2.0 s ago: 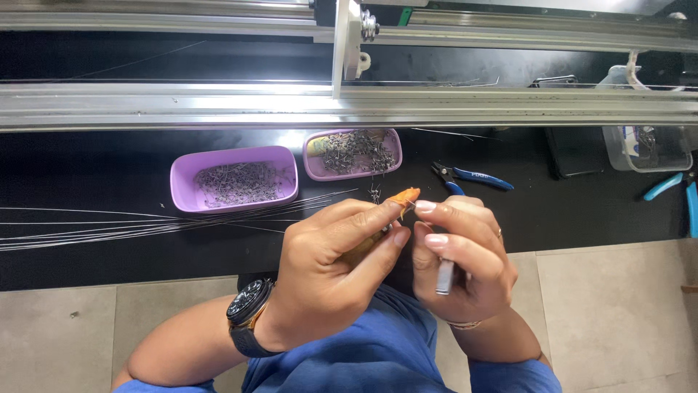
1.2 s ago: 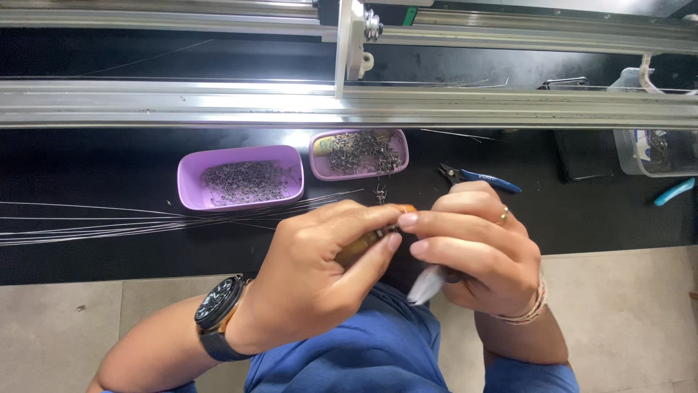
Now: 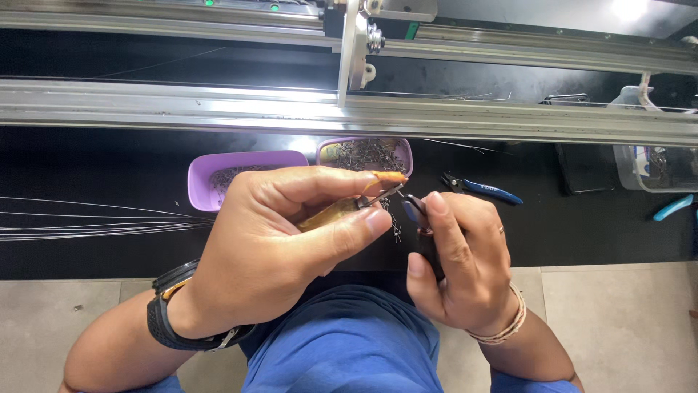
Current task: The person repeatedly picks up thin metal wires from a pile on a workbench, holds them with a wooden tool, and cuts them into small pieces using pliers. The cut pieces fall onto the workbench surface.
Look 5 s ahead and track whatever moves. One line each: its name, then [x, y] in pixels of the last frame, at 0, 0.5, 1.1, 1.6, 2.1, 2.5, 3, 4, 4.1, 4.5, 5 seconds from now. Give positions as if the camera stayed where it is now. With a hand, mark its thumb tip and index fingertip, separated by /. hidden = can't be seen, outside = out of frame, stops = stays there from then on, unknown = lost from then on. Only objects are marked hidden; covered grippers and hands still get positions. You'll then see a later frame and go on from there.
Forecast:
wooden-handled tool with metal pin: [336, 213] [334, 224] [333, 230] [332, 232] [332, 235] [328, 224] [326, 230] [330, 333] [327, 338] [334, 320] [287, 199]
black-handled flat-nose pliers: [423, 227] [434, 247] [431, 248] [427, 239] [421, 243] [434, 253] [424, 264] [413, 307] [406, 303] [407, 293] [504, 202]
small bent wire piece: [399, 191] [401, 208] [403, 213] [390, 182] [399, 205] [388, 201] [367, 241] [323, 326] [322, 328] [337, 313] [342, 184]
left hand: [380, 221]/[389, 189] [377, 236]/[388, 208] [379, 244]/[387, 216] [375, 222]/[388, 199] [386, 225]/[355, 148] [373, 237]/[383, 205] [382, 235]/[385, 223] [335, 342]/[331, 307] [329, 347]/[329, 311] [337, 345]/[335, 311] [334, 201]/[341, 181]
right hand: [417, 260]/[437, 203] [459, 282]/[417, 216] [443, 281]/[432, 219] [422, 274]/[439, 214] [422, 276]/[440, 221] [440, 294]/[430, 218] [437, 288]/[424, 227] [420, 320]/[393, 306] [406, 327]/[385, 310] [433, 274]/[391, 293] [500, 208]/[497, 188]

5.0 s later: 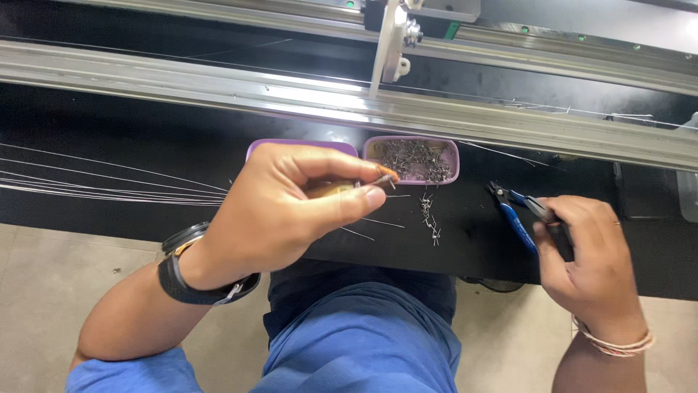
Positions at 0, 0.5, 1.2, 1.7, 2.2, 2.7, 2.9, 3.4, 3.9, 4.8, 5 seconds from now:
wooden-handled tool with metal pin: [334, 189] [290, 172] [303, 201] [403, 249] [407, 251] [387, 213] [389, 213] [382, 222] [382, 230] [383, 233] [384, 225]
black-handled flat-nose pliers: [549, 219] [483, 232] [442, 208] [522, 221] [525, 253] [483, 241] [468, 239] [481, 254] [472, 260] [463, 253] [480, 265]
small bent wire piece: [389, 181] [300, 164] hidden hidden hidden hidden hidden hidden hidden hidden hidden
small bent wire piece: hidden hidden hidden [465, 240] [458, 221] [449, 198] [453, 200] [452, 215] [450, 223] [447, 211] [447, 217]
left hand: [380, 197]/[387, 177] [287, 174]/[296, 154] [320, 194]/[323, 169] [441, 262]/[451, 215] [446, 261]/[463, 225] [428, 225]/[443, 193] [429, 229]/[440, 198] [425, 240]/[434, 216] [431, 247]/[440, 214] [432, 231]/[423, 202] [429, 245]/[444, 215]
right hand: [543, 225]/[543, 204] [481, 231]/[478, 218] [455, 218]/[434, 204] [474, 234]/[491, 220] [466, 248]/[488, 241] [475, 276]/[503, 207] [458, 271]/[488, 217] [502, 296]/[464, 226] [484, 293]/[477, 229] [460, 285]/[485, 235] [502, 303]/[468, 229]

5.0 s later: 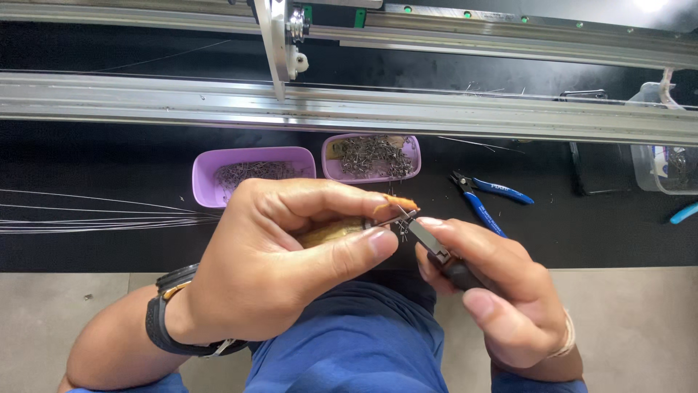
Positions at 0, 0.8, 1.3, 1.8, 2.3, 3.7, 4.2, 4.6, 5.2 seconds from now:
wooden-handled tool with metal pin: [338, 230] [326, 239] [310, 259] [322, 334] [318, 330] [363, 249] [390, 254] [359, 222] [352, 224]
black-handled flat-nose pliers: [443, 258] [432, 270] [475, 283] [409, 303] [402, 300] [503, 220] [509, 280] [469, 229] [444, 245]
small bent wire piece: [405, 214] [379, 243] [362, 264] [317, 325] [316, 322] hidden hidden hidden hidden
small bent wire piece: hidden hidden hidden hidden hidden [439, 225] [430, 213] [420, 201] [415, 207]
left hand: [385, 246]/[398, 213] [390, 249]/[396, 236] [373, 286]/[361, 243] [332, 340]/[325, 307] [315, 350]/[320, 309] [400, 250]/[407, 215] [436, 255]/[440, 230] [405, 229]/[419, 192] [398, 235]/[405, 204]
right hand: [466, 294]/[428, 223] [452, 291]/[433, 239] [489, 315]/[474, 255] [424, 308]/[387, 302] [421, 268]/[366, 296] [443, 222]/[468, 208] [459, 240]/[498, 254] [468, 262]/[471, 187] [456, 266]/[449, 213]

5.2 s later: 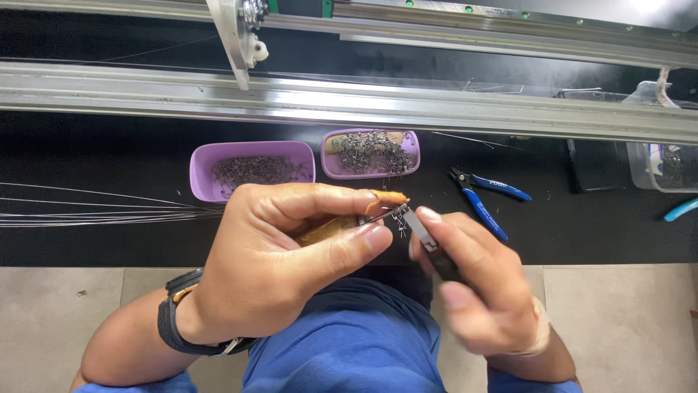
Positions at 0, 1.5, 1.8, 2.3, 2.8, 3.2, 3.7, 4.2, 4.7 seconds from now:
wooden-handled tool with metal pin: [334, 227] [334, 246] [327, 236] [328, 235] [299, 259] [281, 352] [274, 362] [200, 204] [237, 173]
black-handled flat-nose pliers: [432, 248] [420, 250] [432, 257] [422, 262] [458, 272] [412, 327] [370, 324] [460, 204] [387, 199]
small bent wire piece: [401, 209] [397, 214] [393, 217] [377, 231] [357, 248] [273, 347] [275, 353] [253, 233] [242, 170]
left hand: [380, 239]/[389, 206] [380, 245]/[397, 215] [377, 250]/[393, 212] [382, 246]/[388, 224] [361, 282]/[351, 239] [297, 349]/[277, 317] [276, 375]/[278, 335] [243, 190]/[233, 181] [232, 175]/[239, 160]
right hand: [444, 269]/[437, 215] [426, 287]/[436, 229] [446, 306]/[420, 231] [435, 291]/[423, 229] [466, 319]/[447, 242] [429, 346]/[393, 316] [374, 310]/[334, 323] [451, 206]/[442, 186] [400, 197]/[382, 192]

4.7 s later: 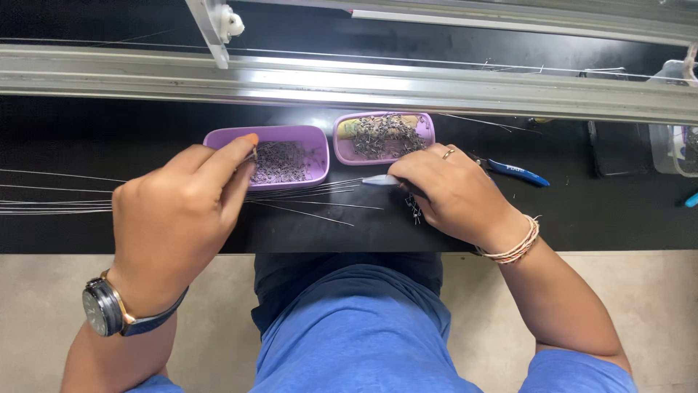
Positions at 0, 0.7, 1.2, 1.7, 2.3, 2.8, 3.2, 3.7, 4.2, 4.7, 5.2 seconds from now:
wooden-handled tool with metal pin: [249, 156] [380, 244] [407, 246] [368, 209] [364, 215] [357, 225] [358, 227] [377, 223] [357, 223] [360, 222] [344, 234]
black-handled flat-nose pliers: [400, 182] [542, 199] [543, 267] [484, 220] [451, 223] [466, 240] [476, 236] [451, 238] [462, 246] [455, 244] [464, 254]
small bent wire piece: hidden [466, 205] [450, 195] [432, 184] [433, 189] [433, 203] [441, 202] [420, 185] [426, 201] [430, 201] [389, 251]
left hand: [244, 158]/[251, 143] [422, 243]/[430, 203] [452, 237]/[462, 217] [417, 216]/[429, 175] [411, 229]/[418, 185] [411, 240]/[420, 199] [421, 246]/[433, 203] [408, 228]/[423, 211] [410, 239]/[429, 196] [415, 235]/[430, 201] [403, 254]/[400, 233]
right hand: [414, 180]/[396, 175] [469, 203]/[504, 186] [481, 220]/[522, 235] [488, 258]/[471, 170] [451, 249]/[479, 200] [480, 283]/[469, 206] [485, 281]/[470, 211] [443, 270]/[461, 211] [490, 287]/[444, 214] [462, 275]/[459, 212] [491, 318]/[458, 237]

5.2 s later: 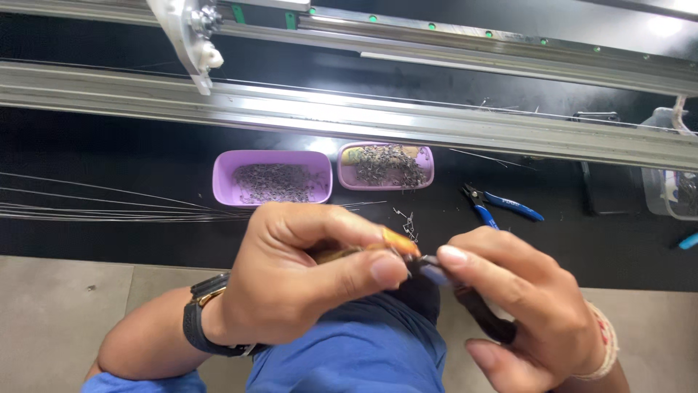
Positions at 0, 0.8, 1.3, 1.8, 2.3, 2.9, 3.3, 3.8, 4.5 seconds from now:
wooden-handled tool with metal pin: [340, 254] [293, 382] [294, 382] [233, 184] [258, 234] [400, 296] [409, 265] [401, 266] hidden
black-handled flat-nose pliers: [454, 281] [402, 351] [385, 348] [425, 219] [404, 213] [510, 230] [505, 226] [486, 220] [470, 226]
small bent wire piece: [381, 273] [286, 377] [294, 371] [240, 176] hidden hidden hidden hidden hidden
left hand: [395, 277]/[392, 256] [293, 390]/[297, 347] outside/[290, 361] [233, 177]/[237, 169] [294, 217]/[291, 188] [445, 300]/[445, 262] [431, 274]/[453, 259] [414, 273]/[455, 252] [423, 281]/[450, 261]
right hand: [477, 345]/[448, 264] [401, 360]/[375, 355] [399, 331]/[362, 329] [423, 228]/[421, 216] [411, 227]/[394, 215] [474, 263]/[485, 238] [470, 258]/[480, 237] [462, 250]/[465, 218] [449, 258]/[444, 227]

